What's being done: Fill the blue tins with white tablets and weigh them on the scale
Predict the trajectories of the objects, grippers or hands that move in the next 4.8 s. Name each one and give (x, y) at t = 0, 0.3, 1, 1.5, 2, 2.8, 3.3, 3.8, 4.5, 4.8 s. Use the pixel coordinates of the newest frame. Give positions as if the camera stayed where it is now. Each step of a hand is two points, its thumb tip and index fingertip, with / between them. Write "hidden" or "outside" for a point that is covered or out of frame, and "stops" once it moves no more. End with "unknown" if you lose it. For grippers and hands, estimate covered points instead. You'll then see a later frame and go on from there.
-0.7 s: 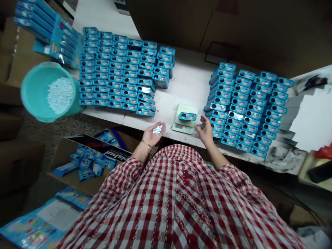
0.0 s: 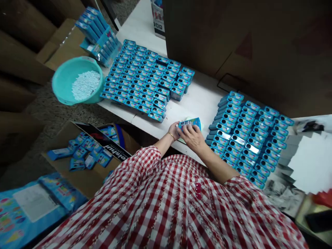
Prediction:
handful of white tablets: (178, 128) (180, 127) (182, 127) (170, 136) (164, 148) (172, 132) (178, 127) (177, 126) (167, 144) (166, 145)
left hand: (180, 123)/(184, 123) (183, 122)/(184, 121) (183, 122)/(185, 120) (171, 132)/(174, 130) (167, 142)/(171, 140) (172, 127)/(175, 126) (179, 121)/(182, 121) (176, 121)/(178, 120) (171, 138)/(173, 138) (170, 141)/(171, 140)
right hand: (185, 133)/(177, 128) (186, 134)/(178, 128) (198, 131)/(198, 125) (190, 140)/(190, 131) (169, 149)/(167, 148) (196, 134)/(199, 128) (188, 133)/(183, 125) unknown

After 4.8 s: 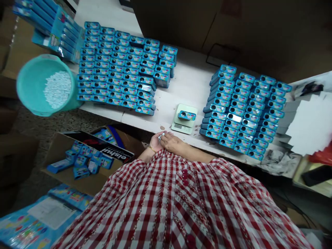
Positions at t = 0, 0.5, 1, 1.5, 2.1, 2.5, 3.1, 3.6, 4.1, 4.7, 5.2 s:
blue tin: (187, 116) (187, 116) (187, 116) (162, 89) (160, 85) stops
blue tin: (212, 135) (212, 135) (212, 135) (211, 134) (210, 133) (195, 129) (188, 117) (188, 117) (185, 115) (159, 92) (159, 92)
blue tin: (215, 129) (215, 129) (215, 129) (215, 129) (215, 129) hidden hidden hidden hidden (206, 121) (202, 127)
handful of white tablets: (160, 138) (162, 136) (161, 135) (145, 136) (155, 131) (158, 134) (153, 134) (153, 133) (150, 134) (146, 133) (159, 133)
left hand: (164, 133)/(165, 132) (165, 132)/(166, 132) (161, 129)/(162, 129) (145, 131)/(144, 130) (156, 127)/(156, 126) (158, 129)/(159, 129) (153, 128)/(154, 128) (152, 128)/(154, 126) (149, 129)/(151, 127) (145, 129)/(147, 126) (158, 129)/(161, 126)
right hand: (163, 143)/(162, 142) (163, 144)/(162, 144) (190, 123)/(193, 113) (166, 91)/(164, 85) (209, 137)/(210, 134) (201, 133)/(198, 132) (207, 120)/(206, 117) (201, 122)/(201, 114) (189, 117)/(188, 111) (198, 115)/(196, 110) (206, 130)/(202, 129)

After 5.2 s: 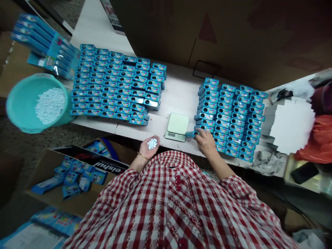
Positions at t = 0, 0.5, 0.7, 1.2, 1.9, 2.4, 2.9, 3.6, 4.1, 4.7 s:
blue tin: (193, 134) (180, 128) (180, 128) (180, 128) (169, 125) (173, 125) (174, 122) (180, 123) stops
handful of white tablets: (153, 143) (148, 146) (147, 145) (146, 144) (162, 127) hidden hidden (154, 130) (130, 144) (139, 142)
left hand: (152, 138)/(154, 136) (147, 141)/(149, 139) (146, 140)/(148, 138) (145, 139)/(147, 137) (163, 121)/(165, 120) (169, 120)/(172, 119) unknown
right hand: (196, 137)/(193, 136) (191, 131)/(192, 125) (197, 134)/(199, 127) (189, 133)/(192, 124) (170, 132)/(163, 128) (172, 134)/(163, 131) (175, 131)/(166, 128) (183, 127)/(186, 120) (154, 117)/(151, 116) (140, 151)/(137, 149)

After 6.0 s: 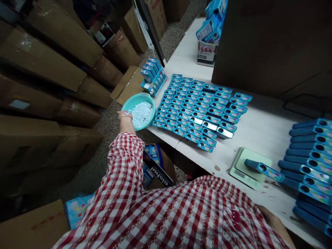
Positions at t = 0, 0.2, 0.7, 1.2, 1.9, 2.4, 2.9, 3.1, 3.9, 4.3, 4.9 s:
blue tin: (265, 170) (265, 170) (265, 170) (265, 170) (265, 170) (265, 170) (258, 186) (260, 186) (265, 175) stops
handful of white tablets: (135, 120) (126, 113) hidden hidden (241, 208) (232, 200) (232, 184) (233, 176) (219, 181) (240, 200) (243, 201)
left hand: (124, 108)/(127, 109) (122, 111)/(124, 112) (213, 168)/(218, 167) (235, 191)/(240, 194) (243, 199)/(247, 201) (227, 191)/(232, 194) (227, 175)/(232, 176) (229, 169)/(235, 168) (217, 175)/(220, 174) (240, 193)/(245, 192) (246, 196)/(253, 195)
right hand: (253, 211)/(249, 205) (252, 211)/(249, 205) (220, 182)/(214, 176) (239, 204)/(235, 203) (249, 217)/(243, 213) (265, 180)/(275, 168) (267, 192)/(261, 180) (263, 192)/(252, 182) (279, 190)/(285, 175) (258, 214)/(249, 205) (252, 212)/(247, 206)

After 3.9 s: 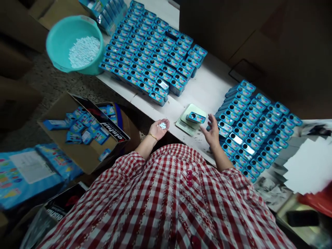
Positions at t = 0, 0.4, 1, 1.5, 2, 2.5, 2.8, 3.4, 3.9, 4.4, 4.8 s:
blue tin: (196, 118) (196, 118) (196, 118) (190, 112) (175, 91) stops
blue tin: (225, 127) (225, 127) (225, 127) (225, 127) (225, 127) (215, 129) (198, 117) (198, 116) (198, 116) (185, 108) (173, 98)
handful of white tablets: (162, 125) (175, 137) (177, 138) (163, 127) (156, 124) (170, 127) (170, 128) (167, 125) (174, 136) (162, 125) (158, 123)
left hand: (162, 121)/(164, 119) (176, 133)/(179, 131) (180, 135)/(184, 133) (164, 124)/(166, 123) (157, 122)/(159, 119) (172, 124)/(174, 123) (170, 124)/(174, 122) (168, 122)/(172, 119) (177, 134)/(182, 131) (164, 124)/(167, 120) (160, 122)/(163, 118)
right hand: (201, 127)/(208, 117) (182, 142)/(178, 138) (179, 142)/(178, 141) (191, 115)/(192, 109) (193, 111)/(192, 105) (215, 132)/(212, 130) (196, 120)/(193, 118) (216, 127)/(213, 124) (175, 137)/(172, 130) (186, 112)/(188, 105) (199, 114)/(200, 109)

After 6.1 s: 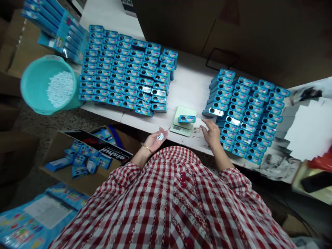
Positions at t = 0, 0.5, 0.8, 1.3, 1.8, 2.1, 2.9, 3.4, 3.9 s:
blue tin: (187, 119) (187, 119) (178, 119) (177, 119) (186, 118) (190, 117) (187, 119) stops
handful of white tablets: (160, 136) (159, 132) (169, 121) (173, 120) (176, 119) (171, 120) (160, 130) stops
left hand: (161, 134)/(164, 129) (158, 127)/(161, 125) (167, 115)/(172, 114) (176, 114)/(180, 113) (178, 113)/(181, 111) (171, 115)/(174, 113) (159, 125)/(162, 122) stops
right hand: (201, 126)/(201, 120) (188, 122)/(190, 115) (180, 125)/(172, 120) (178, 127)/(167, 123) (188, 122)/(183, 116) (192, 120)/(195, 114) (199, 129)/(203, 120) (196, 128)/(201, 118) (188, 125)/(191, 115)

